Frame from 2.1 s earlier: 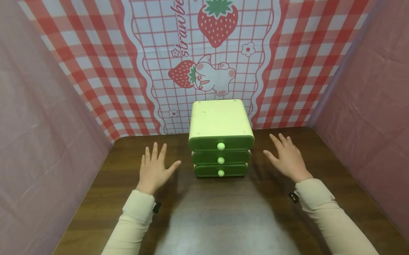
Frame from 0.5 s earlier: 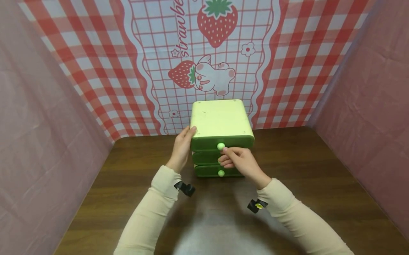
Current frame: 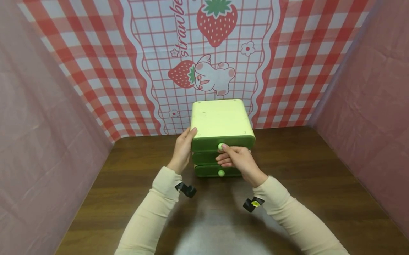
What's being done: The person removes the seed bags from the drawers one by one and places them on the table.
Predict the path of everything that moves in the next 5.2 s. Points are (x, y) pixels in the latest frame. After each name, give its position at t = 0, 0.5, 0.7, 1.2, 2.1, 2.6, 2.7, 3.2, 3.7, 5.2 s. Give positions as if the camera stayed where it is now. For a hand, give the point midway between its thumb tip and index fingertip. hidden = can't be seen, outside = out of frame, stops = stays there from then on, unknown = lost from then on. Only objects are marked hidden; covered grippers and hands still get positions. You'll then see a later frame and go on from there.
green drawer with round knob: (222, 143) (223, 145) (223, 146) (224, 152) (228, 165) (229, 169) (230, 170) (230, 176) (230, 179) (230, 180)
right hand: (223, 148) (223, 150) (224, 152) (224, 158) (227, 172) (230, 178) (230, 179) (230, 185) (230, 187) (256, 144)

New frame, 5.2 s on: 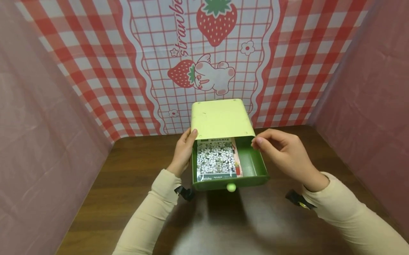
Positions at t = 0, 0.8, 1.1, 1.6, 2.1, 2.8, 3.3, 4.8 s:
white flower seed packet: (215, 159) (215, 159) (216, 160) (214, 161) (214, 160) (214, 161) (215, 160) (232, 173)
right hand: (257, 144) (228, 155) (227, 157) (223, 160) (224, 155) (234, 147) (232, 153) (249, 165)

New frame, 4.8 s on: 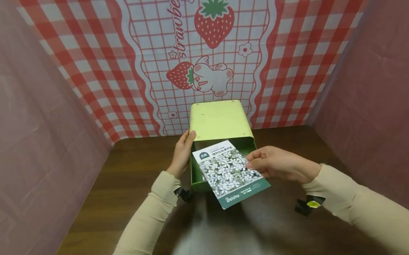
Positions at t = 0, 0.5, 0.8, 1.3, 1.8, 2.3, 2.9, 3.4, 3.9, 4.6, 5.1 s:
white flower seed packet: (229, 174) (253, 142) (267, 120) (274, 120) (265, 137) (263, 148) (263, 151) (261, 152) (261, 147) stops
right hand: (246, 165) (271, 139) (286, 122) (290, 122) (278, 137) (275, 149) (272, 154) (269, 158) (269, 156) (264, 125) (240, 146)

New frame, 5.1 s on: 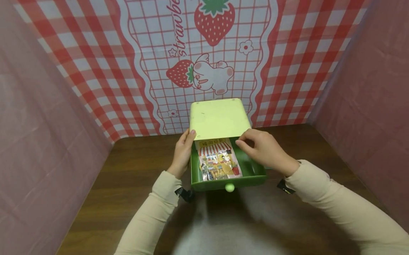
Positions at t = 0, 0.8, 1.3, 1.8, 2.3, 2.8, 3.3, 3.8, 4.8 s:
pink illustrated seed packet: (217, 159) (217, 161) (215, 161) (214, 161) (214, 160) (214, 160) (218, 158) (221, 161) (251, 139)
right hand: (241, 145) (226, 156) (226, 156) (227, 150) (231, 148) (231, 154) (234, 150) (238, 154) (271, 134)

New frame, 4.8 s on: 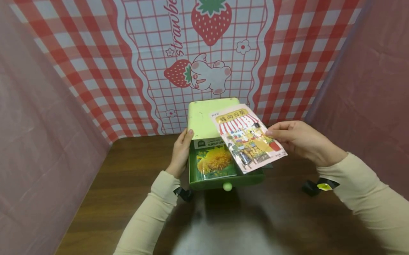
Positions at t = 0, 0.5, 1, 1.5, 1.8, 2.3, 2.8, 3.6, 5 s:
pink illustrated seed packet: (248, 138) (273, 116) (282, 125) (282, 141) (282, 147) (280, 148) stops
right hand: (268, 133) (293, 117) (300, 127) (300, 140) (302, 145) (296, 150) (293, 156) (293, 143) (229, 149)

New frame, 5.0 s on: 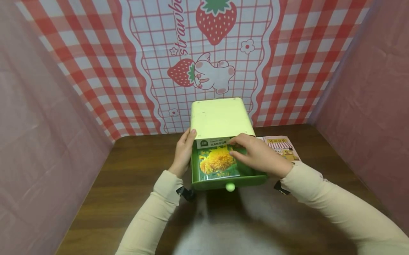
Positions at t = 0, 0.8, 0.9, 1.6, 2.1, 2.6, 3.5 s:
right hand: (232, 150) (228, 160) (228, 160) (228, 152) (234, 148) (234, 159) (240, 149)

